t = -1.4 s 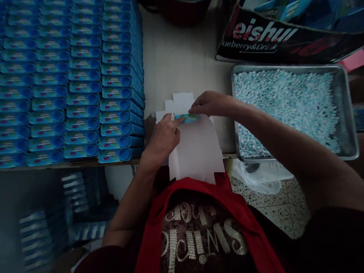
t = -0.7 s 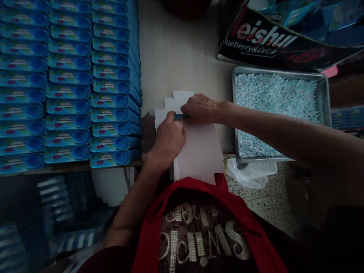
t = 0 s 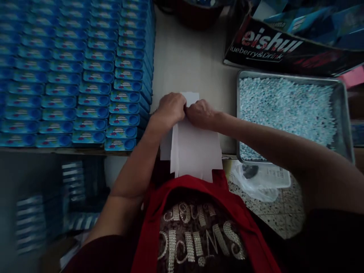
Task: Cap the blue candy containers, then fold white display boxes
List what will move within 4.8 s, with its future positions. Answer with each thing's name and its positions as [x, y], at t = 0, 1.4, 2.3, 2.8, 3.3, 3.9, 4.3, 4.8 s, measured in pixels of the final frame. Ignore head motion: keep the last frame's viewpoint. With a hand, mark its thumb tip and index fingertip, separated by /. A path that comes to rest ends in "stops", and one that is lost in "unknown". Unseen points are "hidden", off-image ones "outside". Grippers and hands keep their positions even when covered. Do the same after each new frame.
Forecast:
white and teal display box: [196, 144] [193, 135] [196, 153] [197, 152] [198, 152] [203, 153] stops
left hand: [180, 112]/[185, 109] [178, 143]/[174, 131] [181, 135]/[179, 116] [184, 137]/[184, 121] [190, 133]/[189, 126] [193, 120]/[189, 123] [192, 130]/[196, 124] [190, 129]/[190, 129]
right hand: [190, 118]/[190, 115] [205, 117]/[217, 106] [211, 138]/[204, 122] [213, 147]/[199, 131] [215, 141]/[206, 131] [210, 132]/[210, 120] [210, 126]/[206, 124] unknown

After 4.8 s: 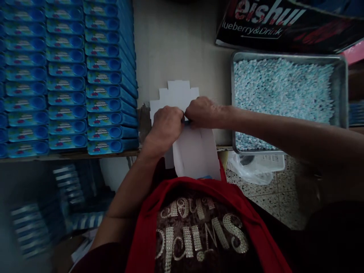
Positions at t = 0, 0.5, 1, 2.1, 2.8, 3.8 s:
white and teal display box: [195, 149] [196, 142] [194, 123] [195, 139] [180, 121] outside
left hand: [182, 124]/[181, 124] [185, 126]/[177, 119] [189, 127]/[185, 132] [173, 118]/[178, 128] [176, 128]/[173, 127] [182, 100]/[172, 77]

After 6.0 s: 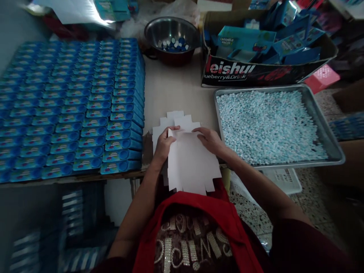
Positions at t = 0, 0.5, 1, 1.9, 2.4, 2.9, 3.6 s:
white and teal display box: [192, 161] [194, 157] [195, 151] [186, 154] [183, 155] [180, 162] [180, 160]
left hand: [177, 138]/[178, 129] [180, 132]/[177, 130] [174, 123]/[173, 130] [175, 131]/[173, 130] [172, 125]/[170, 127] [166, 152]/[158, 144] [166, 154]/[164, 140]
right hand: [200, 136]/[192, 132] [195, 131]/[189, 133] [197, 131]/[191, 123] [175, 129]/[181, 127] [168, 129]/[172, 129] [191, 121]/[202, 117] [193, 143]/[185, 134]

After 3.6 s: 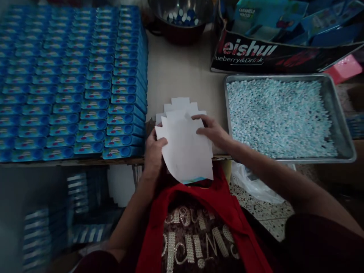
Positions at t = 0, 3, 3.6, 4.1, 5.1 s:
white and teal display box: [187, 148] [197, 155] [198, 138] [200, 145] [199, 156]
left hand: [170, 141]/[169, 127] [167, 150]/[175, 146] [189, 151]/[184, 153] [211, 166]/[204, 163] [187, 135]/[191, 128]
right hand: [199, 132]/[191, 122] [182, 127]/[185, 131] [252, 125]/[248, 124] [231, 143]/[236, 124] [212, 135]/[210, 125]

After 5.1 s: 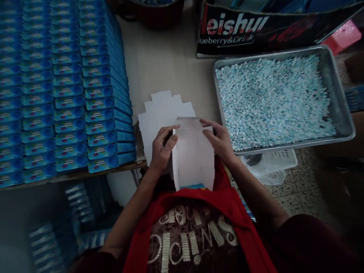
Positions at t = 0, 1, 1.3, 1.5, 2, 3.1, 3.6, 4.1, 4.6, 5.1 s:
white and teal display box: [193, 155] [191, 152] [190, 155] [190, 155] [192, 154] [194, 134] [192, 154] [190, 160] [189, 162] [185, 162]
left hand: [176, 135]/[180, 127] [180, 127]/[180, 127] [178, 128]/[178, 128] [177, 125]/[177, 127] [173, 125]/[174, 126] [189, 147]/[183, 150] [207, 165]/[212, 150] [180, 139]/[185, 129] [184, 140]/[173, 128] [174, 137]/[179, 132]
right hand: [203, 131]/[201, 120] [198, 129]/[192, 118] [180, 126]/[184, 124] [175, 127]/[178, 126] [177, 131]/[178, 131] [235, 155]/[234, 147] [218, 149]/[223, 127] [209, 142]/[205, 133] [201, 138]/[204, 122] [187, 133]/[188, 131]

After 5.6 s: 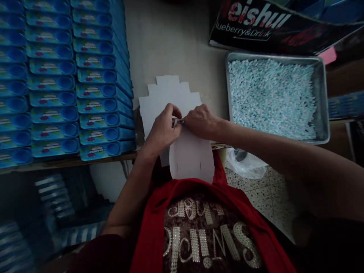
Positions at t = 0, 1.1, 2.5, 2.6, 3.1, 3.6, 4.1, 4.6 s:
white and teal display box: [191, 152] [193, 126] [195, 131] [193, 128] [188, 123] [185, 123] [196, 119] outside
left hand: [179, 122]/[180, 116] [183, 150]/[183, 142] [173, 127]/[175, 134] [173, 119]/[176, 125] [176, 134]/[178, 130] [183, 140]/[177, 135] [184, 130]/[177, 124] [175, 96]/[165, 77]

